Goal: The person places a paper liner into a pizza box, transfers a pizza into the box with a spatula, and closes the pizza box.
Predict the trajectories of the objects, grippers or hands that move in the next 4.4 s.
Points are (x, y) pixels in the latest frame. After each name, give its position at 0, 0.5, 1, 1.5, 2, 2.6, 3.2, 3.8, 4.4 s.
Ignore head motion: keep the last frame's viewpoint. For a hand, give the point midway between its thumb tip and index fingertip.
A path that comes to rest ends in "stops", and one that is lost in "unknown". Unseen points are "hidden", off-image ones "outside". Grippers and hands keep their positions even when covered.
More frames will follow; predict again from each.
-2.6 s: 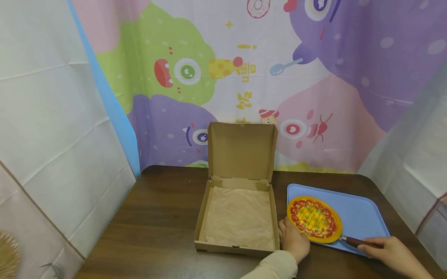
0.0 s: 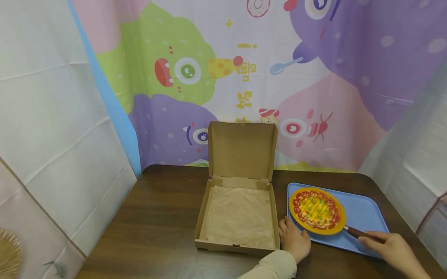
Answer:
toy pizza with yellow crust: (317, 211) (318, 197) (310, 187) (293, 182) (273, 183) (252, 194) (245, 204) (241, 211) (240, 211)
metal spatula with wooden handle: (351, 230) (352, 216) (344, 206) (327, 199) (307, 195) (286, 202) (278, 211) (273, 213) (272, 214)
left hand: (290, 218) (291, 221) (285, 211) (244, 195) (206, 189) (198, 201) (200, 207) stops
right hand: (352, 230) (353, 216) (345, 206) (326, 200) (307, 195) (285, 201) (277, 209) (272, 213) (271, 212)

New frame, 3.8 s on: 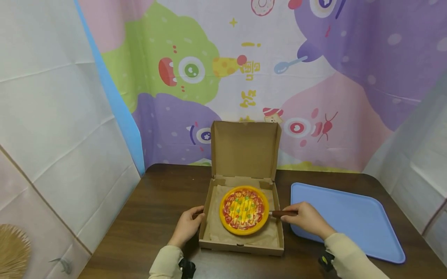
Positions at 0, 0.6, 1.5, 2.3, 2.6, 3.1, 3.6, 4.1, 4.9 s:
metal spatula with wooden handle: (277, 213) (275, 213) (276, 209) (277, 205) (277, 205) (279, 201) (282, 198) (285, 198) (314, 199)
right hand: (276, 213) (274, 212) (276, 210) (278, 206) (279, 205) (281, 201) (284, 199) (288, 197) (316, 199)

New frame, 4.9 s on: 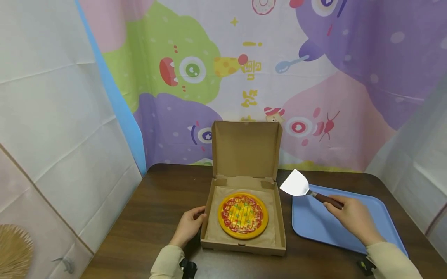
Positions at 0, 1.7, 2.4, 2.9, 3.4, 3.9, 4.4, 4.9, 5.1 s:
metal spatula with wooden handle: (318, 196) (374, 230) (373, 230) (365, 223) stops
left hand: (205, 208) (205, 208) (205, 208) (206, 208) (204, 192) (208, 165) (209, 157) stops
right hand: (318, 199) (381, 237) (385, 232) (379, 205) (326, 179) (290, 164) (275, 162) stops

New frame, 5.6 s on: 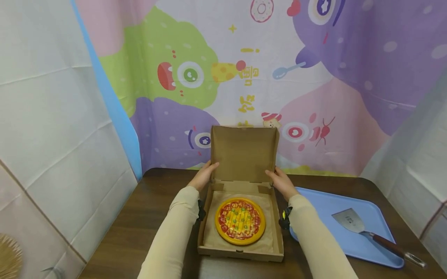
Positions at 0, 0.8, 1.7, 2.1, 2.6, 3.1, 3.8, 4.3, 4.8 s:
cardboard pizza box: (242, 192) (242, 193) (242, 202) (242, 207) (242, 213) (241, 210) (241, 208) (241, 211) (242, 215)
left hand: (212, 161) (205, 166) (203, 175) (203, 174) (203, 176) (204, 171) (203, 171) (204, 174) (205, 181)
right hand: (267, 167) (274, 170) (275, 178) (274, 179) (274, 180) (272, 178) (273, 175) (273, 179) (273, 186)

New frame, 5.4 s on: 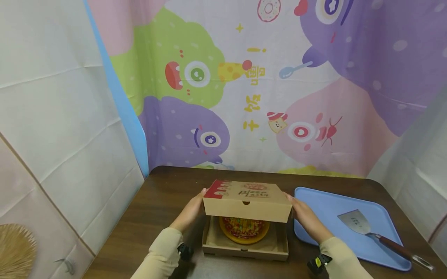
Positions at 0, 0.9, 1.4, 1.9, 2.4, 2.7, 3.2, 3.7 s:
left hand: (208, 185) (207, 199) (211, 207) (211, 213) (211, 217) (211, 218) (212, 215) unknown
right hand: (279, 191) (279, 202) (276, 212) (275, 218) (274, 222) (273, 223) (274, 219) unknown

